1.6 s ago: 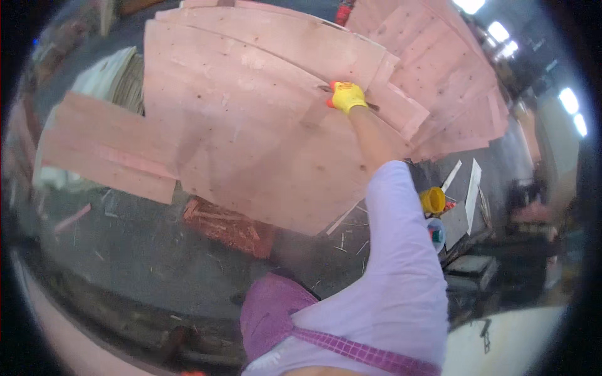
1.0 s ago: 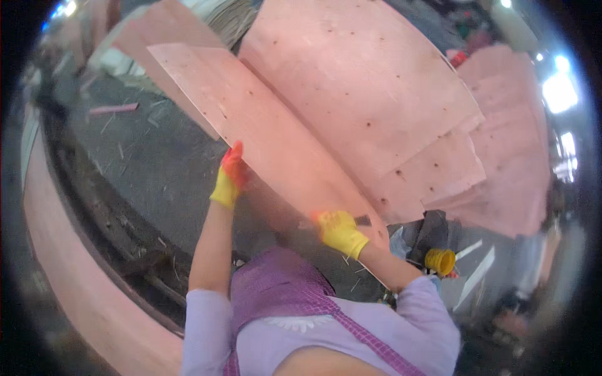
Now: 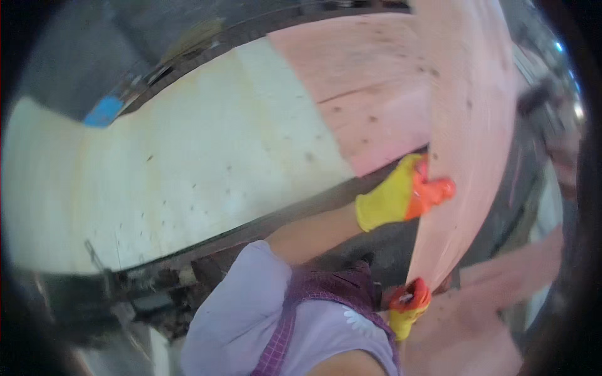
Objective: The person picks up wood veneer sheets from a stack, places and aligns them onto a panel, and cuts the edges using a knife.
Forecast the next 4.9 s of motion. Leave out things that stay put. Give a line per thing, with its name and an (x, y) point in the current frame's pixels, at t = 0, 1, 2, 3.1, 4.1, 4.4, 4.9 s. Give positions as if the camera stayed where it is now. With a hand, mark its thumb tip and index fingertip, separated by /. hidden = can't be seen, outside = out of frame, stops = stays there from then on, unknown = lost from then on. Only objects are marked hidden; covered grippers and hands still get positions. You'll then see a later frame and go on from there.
small metal knife: (404, 299) (277, 208) (277, 145) (289, 153) (291, 218) (257, 284) (227, 294)
large pink veneer sheet: (466, 122) (226, 130) (228, 111) (219, 119) stops
left hand: (432, 173)/(445, 172) (209, 183)/(213, 183) (184, 174)/(188, 173) (196, 183)/(196, 180) (160, 259)/(156, 260) (147, 272)/(152, 273) (140, 268)/(148, 270)
right hand: (406, 292)/(416, 284) (267, 189)/(275, 186) (277, 130)/(279, 136) (288, 137)/(289, 141) (280, 215)/(284, 212) (251, 280)/(254, 278) (219, 290)/(228, 287)

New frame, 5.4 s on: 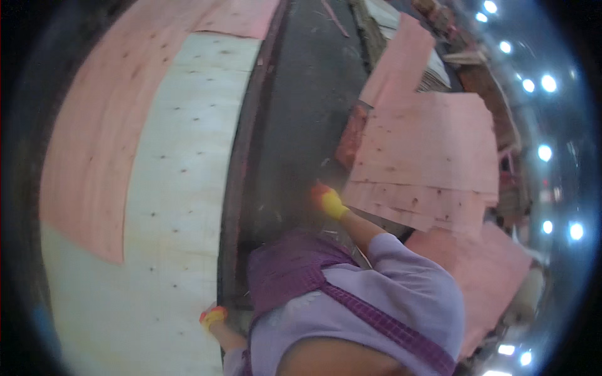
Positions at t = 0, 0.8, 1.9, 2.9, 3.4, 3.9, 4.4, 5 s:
small metal knife: (322, 190) (383, 210) (462, 203) (420, 193) (412, 179) (384, 150) (363, 74) (313, 161)
large pink veneer sheet: (428, 141) (428, 141) (431, 154) (399, 104) (372, 70) (388, 89) (274, 39) (210, 171)
left hand: (201, 316)/(206, 314) (192, 258)/(198, 260) (401, 148)/(400, 143) (424, 120)/(423, 119) (413, 103)/(413, 102) (428, 105)/(427, 100) (344, 162)/(344, 156) (291, 239)/(288, 233)
right hand: (311, 199)/(309, 191) (384, 204)/(383, 201) (462, 201)/(464, 204) (422, 192)/(421, 187) (417, 172)/(412, 170) (394, 134)/(385, 136) (369, 62)/(366, 64) (311, 167)/(302, 151)

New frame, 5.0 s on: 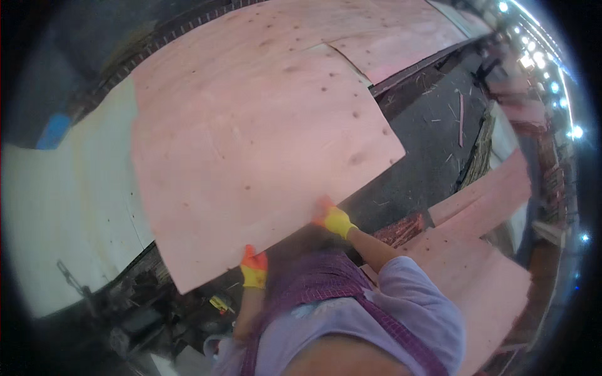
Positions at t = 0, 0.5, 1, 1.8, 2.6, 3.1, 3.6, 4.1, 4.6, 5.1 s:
small metal knife: (322, 212) (345, 206) (353, 207) (375, 181) (372, 193) (372, 200) (296, 108) (201, 196) (191, 211) (245, 167)
large pink veneer sheet: (259, 160) (263, 167) (277, 164) (280, 168) (278, 171) (280, 164) (256, 143) (270, 131) stops
left hand: (245, 248)/(248, 242) (247, 255)/(251, 252) (177, 242)/(169, 241) (189, 251)/(185, 249) (195, 252)/(192, 250) (229, 167)/(209, 156) (226, 166)/(204, 158) (213, 150)/(211, 152) (202, 150)/(201, 157) (222, 162)/(201, 163)
right hand: (315, 215)/(321, 197) (352, 188)/(347, 192) (349, 192)/(344, 188) (369, 172)/(367, 170) (368, 180)/(364, 181) (368, 187)/(369, 192) (294, 106)/(295, 95) (205, 193)/(206, 190) (194, 209)/(195, 207) (250, 165)/(251, 163)

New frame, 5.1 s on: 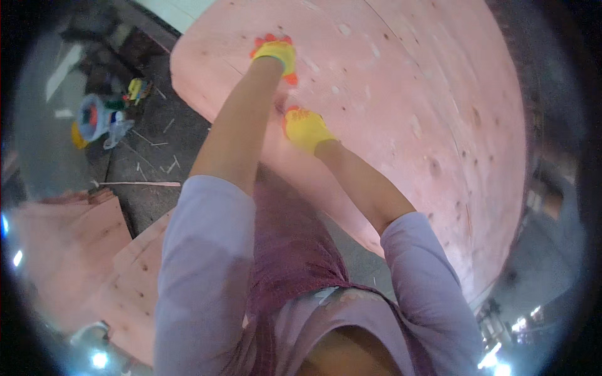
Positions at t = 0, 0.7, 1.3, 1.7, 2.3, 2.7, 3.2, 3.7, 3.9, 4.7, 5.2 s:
small metal knife: (285, 113) (334, 164) (388, 234) (401, 247) (421, 252) (387, 185) (385, 177) (330, 263) (335, 263) (306, 365) (179, 81)
narrow pink veneer strip: hidden hidden (324, 193) (324, 193) (324, 193) (308, 173) (268, 184) (263, 208) (251, 204) hidden hidden
left hand: (288, 75)/(284, 40) (307, 169)/(325, 153) (289, 132)/(292, 122) (278, 121)/(285, 107) (287, 132)/(284, 124) (298, 158)/(311, 149) (233, 195)/(239, 190) (264, 250)/(268, 246) (284, 264)/(284, 260) unknown
right hand: (289, 121)/(294, 119) (339, 174)/(343, 173) (388, 239)/(391, 241) (398, 253)/(401, 251) (417, 257)/(422, 255) (376, 195)/(389, 188) (374, 187)/(386, 182) (322, 271)/(334, 253) (329, 266)/(337, 256) (278, 351)/(323, 343) (131, 74)/(211, 3)

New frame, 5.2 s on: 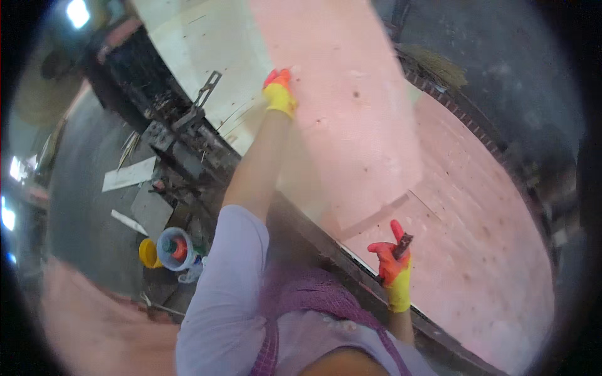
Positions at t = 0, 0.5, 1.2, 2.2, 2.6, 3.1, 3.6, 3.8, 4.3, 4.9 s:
small metal knife: (399, 252) (332, 248) (321, 221) (360, 357) (360, 374) outside outside outside outside outside
narrow pink veneer strip: (334, 103) (291, 144) (272, 138) (285, 139) stops
left hand: (287, 71)/(274, 70) (260, 143)/(259, 143) (232, 153)/(234, 160) outside outside outside outside outside outside outside
right hand: (384, 248)/(397, 227) (332, 236)/(330, 242) (332, 217)/(330, 207) (371, 359)/(384, 351) (373, 373)/(382, 373) outside outside outside outside outside

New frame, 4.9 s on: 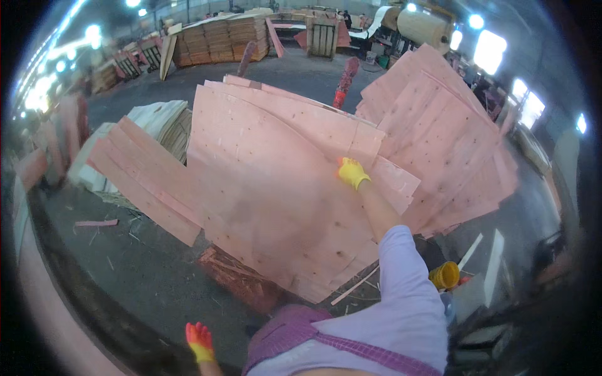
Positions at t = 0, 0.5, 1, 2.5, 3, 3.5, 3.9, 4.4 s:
small metal knife: (348, 169) (332, 206) (307, 263) (333, 278) (336, 281) (291, 301) (253, 315) outside
large pink veneer sheet: (268, 183) (249, 205) (240, 222) (232, 243) (206, 254) (156, 282) (111, 356) hidden
left hand: (188, 329)/(188, 325) (178, 309)/(180, 305) (203, 252)/(208, 247) (212, 267)/(211, 259) (225, 260)/(224, 256) (187, 285)/(189, 287) (156, 375)/outside unknown
right hand: (338, 173)/(339, 162) (320, 210)/(319, 200) (299, 267)/(293, 260) (328, 287)/(315, 283) (334, 280)/(321, 275) (305, 287)/(305, 285) (246, 323)/(233, 323) outside

